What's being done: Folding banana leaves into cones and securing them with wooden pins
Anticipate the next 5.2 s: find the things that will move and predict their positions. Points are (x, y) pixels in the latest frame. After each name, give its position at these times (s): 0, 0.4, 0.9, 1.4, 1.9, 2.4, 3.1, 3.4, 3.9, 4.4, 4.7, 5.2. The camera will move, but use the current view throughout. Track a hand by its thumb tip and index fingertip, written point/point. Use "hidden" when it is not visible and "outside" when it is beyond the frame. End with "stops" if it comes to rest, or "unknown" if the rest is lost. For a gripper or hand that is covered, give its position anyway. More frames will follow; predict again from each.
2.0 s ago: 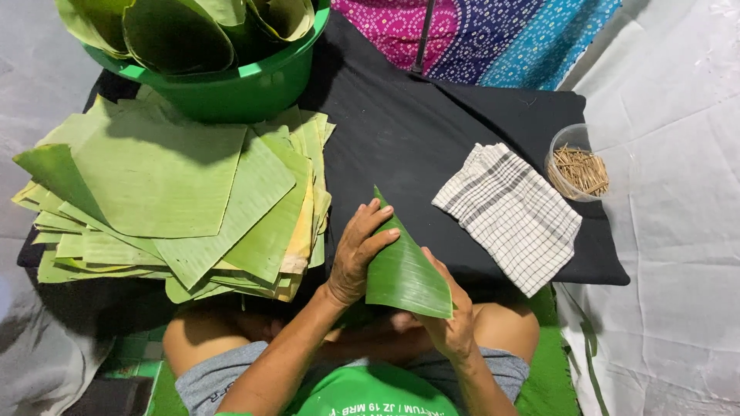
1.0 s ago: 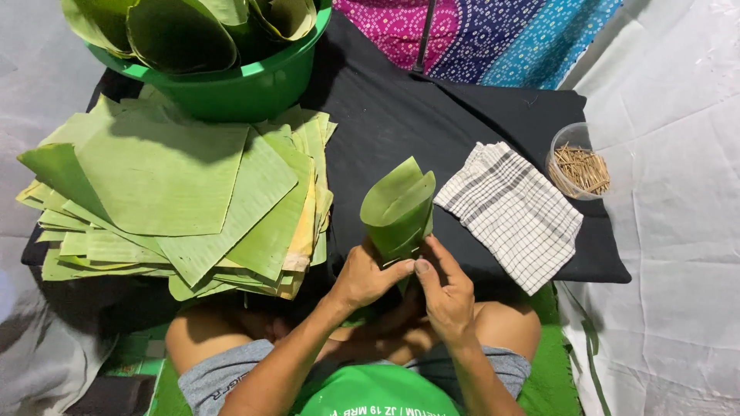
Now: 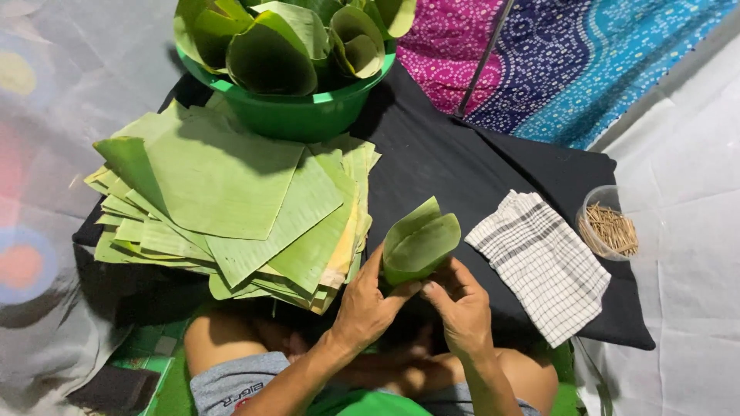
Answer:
banana leaf cone: (417, 246) (403, 190) (408, 12) (390, 4) (364, 28) (360, 44) stops
rectangular banana leaf piece: (214, 176) (214, 176) (214, 176) (214, 176) (214, 176) (214, 176) (214, 176) (217, 176) (188, 179) (212, 190) (329, 214) (446, 234)
left hand: (417, 289)/(397, 239) (368, 236)/(380, 200) (355, 72)/outside (357, 47)/outside (354, 67)/(323, 31) (360, 69)/(352, 47) (209, 178)/(194, 158) (195, 180)/(179, 159) (130, 206)/(81, 170) (123, 194)/(72, 172) (238, 227)/(205, 186) (381, 256)/(383, 250)
right hand: (426, 290)/(433, 256) (416, 230)/(420, 205) (411, 81)/(414, 46) (390, 59)/(393, 30) (376, 78)/(369, 65) (376, 109)/(383, 86) (346, 193)/(349, 180) (310, 207)/(317, 188) (259, 203)/(289, 196) (269, 219)/(275, 213) (423, 230)/(428, 216) (543, 242)/(547, 232)

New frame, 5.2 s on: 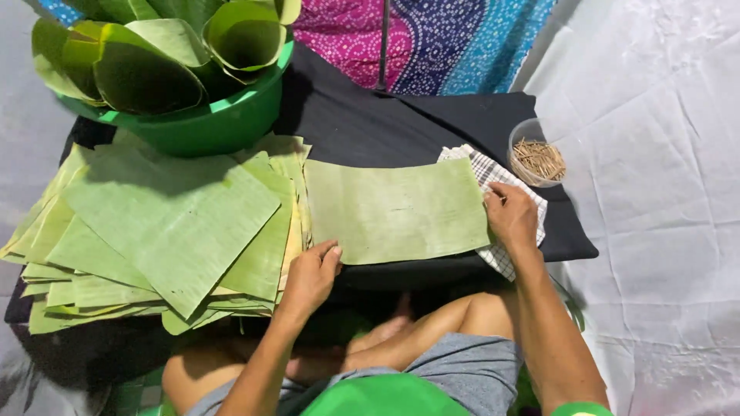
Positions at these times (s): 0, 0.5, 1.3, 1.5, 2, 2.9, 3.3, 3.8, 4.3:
rectangular banana leaf piece: (397, 211) (406, 208) (408, 209) (358, 205) (443, 197) (465, 184) (356, 202) (384, 203) (414, 202)
white checkered cloth: (495, 185) (497, 199) (530, 156) (416, 184) (388, 209) (406, 204) (433, 205) (455, 190) (487, 199)
left hand: (336, 252)/(338, 244) (337, 253)/(329, 230) (355, 265)/(351, 243) (358, 263)/(349, 236) (353, 266)/(344, 241) (348, 265)/(336, 237) (346, 264)/(333, 238) (349, 262)/(346, 235) (339, 280)/(358, 243)
right hand: (488, 194)/(489, 184) (499, 214)/(499, 194) (569, 134)/(577, 105) (460, 164)/(461, 140) (334, 227)/(335, 209) (360, 210)/(367, 187) (385, 207)/(398, 186) (410, 194)/(422, 173) (455, 188)/(457, 173)

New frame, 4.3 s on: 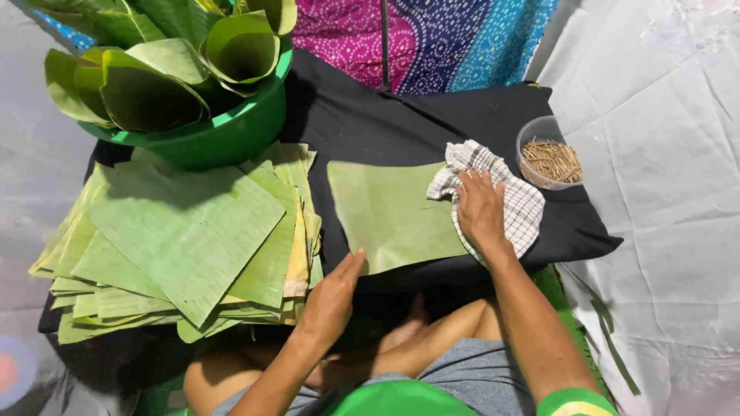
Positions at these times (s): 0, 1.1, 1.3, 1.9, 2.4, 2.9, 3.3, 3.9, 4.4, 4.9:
rectangular banana leaf piece: (402, 215) (407, 212) (389, 217) (462, 190) (393, 215) (454, 188) (382, 220) (403, 203) (384, 175) (433, 218)
white checkered cloth: (491, 202) (563, 225) (468, 212) (397, 196) (458, 176) (382, 199) (429, 173) (485, 204) (523, 226) (505, 198)
left hand: (343, 289)/(360, 251) (325, 178)/(326, 177) (327, 174)/(330, 172) (333, 167)/(335, 179) (344, 181)/(335, 182) (325, 162)/(333, 185) (346, 188)/(342, 182) (346, 171)/(346, 162) (341, 123)/(360, 113) (358, 259)/(374, 260)
right hand: (460, 191)/(461, 176) (578, 237)/(576, 243) (515, 195)/(500, 171) (355, 202)/(363, 178) (424, 177)/(439, 159) (344, 206)/(355, 182) (394, 179)/(406, 160) (456, 201)/(461, 182) (471, 201)/(481, 183) (556, 169)/(508, 172)

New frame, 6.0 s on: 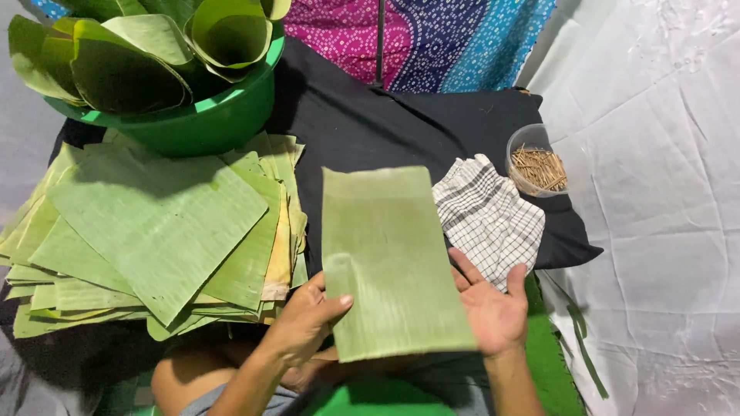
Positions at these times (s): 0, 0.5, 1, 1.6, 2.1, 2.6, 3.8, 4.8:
rectangular banana leaf piece: (390, 263) (423, 227) (425, 224) (421, 223) (420, 233) (406, 228) (403, 228) (408, 221)
left hand: (348, 304)/(358, 279) (328, 255)/(337, 213) (419, 250)/(410, 221) (416, 227)/(407, 208) (414, 215)/(409, 197) (400, 196)/(397, 181) (389, 200)/(405, 187) (367, 205)/(385, 192)
right hand: (523, 264)/(451, 252) (500, 249)/(491, 227) (490, 259)/(478, 239) (483, 226)/(483, 210) (484, 235)/(463, 208) (466, 246)/(449, 231) (472, 230)/(457, 221) (504, 250)/(542, 216)

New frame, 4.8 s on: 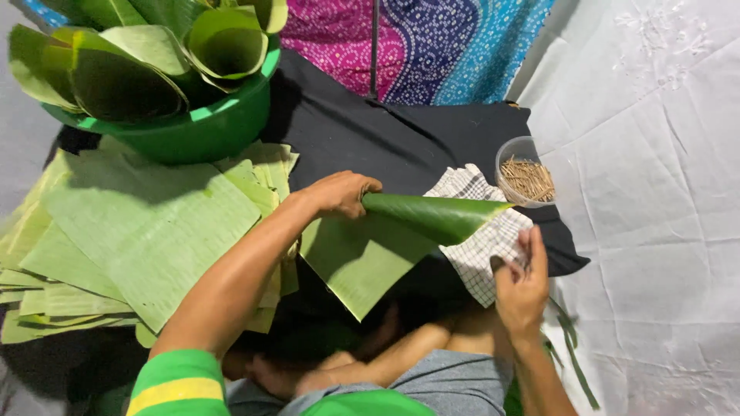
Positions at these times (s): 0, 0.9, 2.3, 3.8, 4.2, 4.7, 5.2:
rectangular banana leaf piece: (399, 231) (387, 224) (418, 199) (379, 241) (375, 232) (389, 240) (372, 254)
left hand: (359, 215)/(377, 203) (352, 222)/(354, 176) (404, 248)/(400, 217) (385, 229)/(377, 230) (381, 255)/(376, 249) (353, 256)/(365, 230) (371, 261)/(370, 271)
right hand: (493, 260)/(529, 227) (434, 251)/(433, 233) (427, 239)/(419, 219) (404, 291)/(398, 229) (392, 281)/(397, 225) (395, 294)/(419, 228) (392, 299)/(402, 235)

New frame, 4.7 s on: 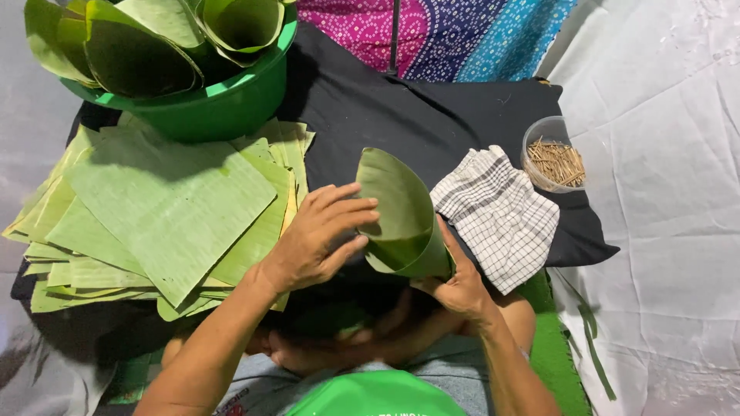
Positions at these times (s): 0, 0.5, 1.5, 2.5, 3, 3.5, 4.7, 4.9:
rectangular banana leaf piece: (405, 225) (387, 239) (386, 238) (387, 226) (379, 223) (392, 222) (417, 212) (430, 202)
left hand: (368, 242)/(381, 215) (386, 247)/(385, 256) (389, 223)/(387, 225) (392, 218)/(390, 216) (391, 230)/(384, 220) (396, 241)/(404, 215) (390, 188)/(356, 149) (430, 267)/(402, 221)
right hand: (410, 280)/(437, 214) (407, 286)/(418, 221) (411, 238)/(403, 219) (407, 228)/(400, 209) (393, 256)/(402, 221) (402, 269)/(403, 232) (409, 252)/(411, 247) (421, 243)/(420, 237)

